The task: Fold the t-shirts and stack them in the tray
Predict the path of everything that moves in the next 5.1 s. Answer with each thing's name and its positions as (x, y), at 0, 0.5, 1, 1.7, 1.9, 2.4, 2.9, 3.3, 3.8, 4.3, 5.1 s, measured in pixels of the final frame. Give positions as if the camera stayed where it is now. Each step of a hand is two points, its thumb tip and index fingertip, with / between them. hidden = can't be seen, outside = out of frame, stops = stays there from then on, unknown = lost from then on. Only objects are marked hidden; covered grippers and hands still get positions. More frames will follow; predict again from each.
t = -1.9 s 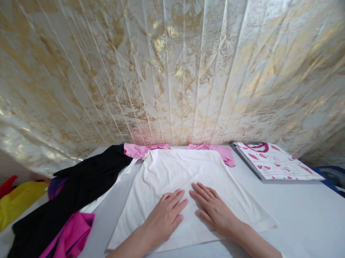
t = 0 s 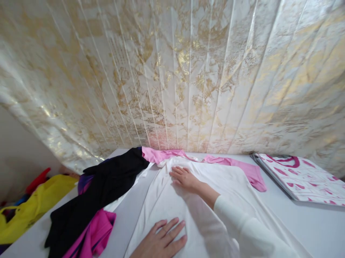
white t-shirt with pink sleeves: (201, 201) (200, 198) (200, 201) (203, 208) (203, 209) (202, 209) (203, 212) (201, 207) (204, 208) (201, 217) (199, 194)
left hand: (175, 251)/(186, 239) (173, 245)/(183, 234) (157, 214)/(158, 195) outside outside outside outside outside/(180, 231) outside/(177, 230) (168, 229)/(179, 215) (172, 151)/(170, 150)
right hand: (173, 184)/(167, 175) (157, 180)/(151, 173) (181, 194)/(178, 180) outside/(173, 231) outside outside outside outside/(181, 223) (256, 248)/(250, 219) (255, 222)/(250, 220) (233, 159)/(229, 159)

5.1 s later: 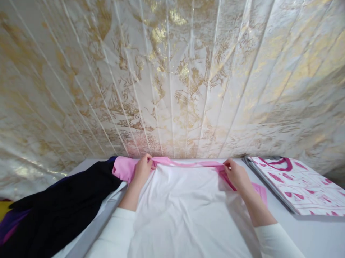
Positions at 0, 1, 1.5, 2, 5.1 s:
white t-shirt with pink sleeves: (189, 216) (187, 215) (185, 215) (186, 212) (184, 222)
left hand: (156, 161)/(153, 160) (149, 163)/(147, 160) (148, 157)/(146, 160) (147, 156)/(147, 156) (144, 232)/(152, 211)
right hand: (226, 168)/(222, 168) (223, 172)/(216, 166) (225, 169)/(223, 163) (222, 168)/(219, 163) outside/(161, 225)

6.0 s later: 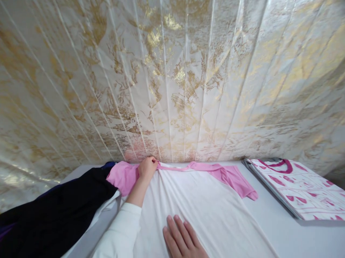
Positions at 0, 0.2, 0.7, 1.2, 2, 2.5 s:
white t-shirt with pink sleeves: (183, 219) (182, 218) (181, 218) (183, 216) (182, 217) (180, 226)
left hand: (158, 162)/(155, 162) (157, 161)/(154, 161) (166, 166)/(162, 167) (163, 176)/(161, 166) (157, 179)/(153, 168) (137, 203)/(139, 187)
right hand: (169, 244)/(162, 227) (169, 246)/(160, 228) (199, 192)/(191, 185) (206, 173)/(208, 164) (206, 175)/(208, 166) (216, 194)/(215, 180)

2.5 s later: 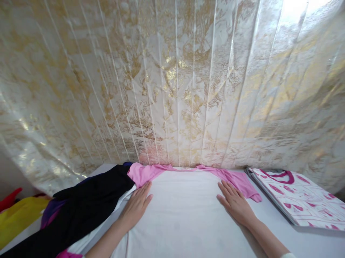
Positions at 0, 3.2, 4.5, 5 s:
white t-shirt with pink sleeves: (185, 220) hidden (195, 249) (186, 239)
right hand: (217, 197)/(218, 184) (157, 215)/(151, 200) (267, 250)/(255, 223) outside

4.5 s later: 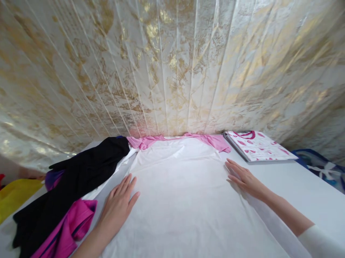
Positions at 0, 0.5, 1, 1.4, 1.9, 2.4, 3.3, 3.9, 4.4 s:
white t-shirt with pink sleeves: (182, 183) (175, 178) (176, 179) (175, 178) (174, 176) (175, 172) (177, 173) (176, 177) (178, 177)
left hand: (137, 192)/(136, 179) (172, 208)/(177, 188) (198, 227)/(201, 199) (243, 206)/(242, 194) (249, 207)/(246, 198) (221, 183)/(215, 167) (157, 160)/(159, 151) (152, 211)/(157, 194) (141, 234)/(151, 211)
right hand: (228, 175)/(224, 164) (239, 216)/(232, 192) (233, 195)/(224, 186) unknown

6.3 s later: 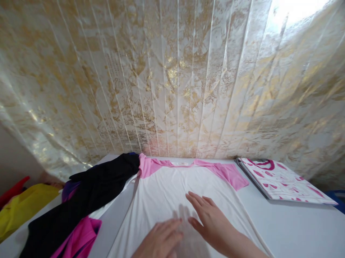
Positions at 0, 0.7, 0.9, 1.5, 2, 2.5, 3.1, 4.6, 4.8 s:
white t-shirt with pink sleeves: (186, 212) (183, 208) (183, 209) (184, 207) (181, 200) (182, 197) (182, 198) (185, 202) (184, 204)
left hand: (171, 224)/(181, 214) (163, 158)/(162, 158) (163, 158)/(162, 158) (163, 156)/(160, 155) (165, 173)/(167, 167) (162, 164)/(162, 158) (151, 191)/(152, 176) (128, 204)/(128, 209) (134, 206)/(138, 199)
right hand: (195, 220)/(186, 198) (201, 159)/(200, 159) (201, 161)/(200, 161) (202, 158)/(203, 159) (194, 176)/(189, 170) (201, 165)/(200, 159) (211, 190)/(211, 178) (215, 213)/(213, 194) (227, 221)/(225, 199)

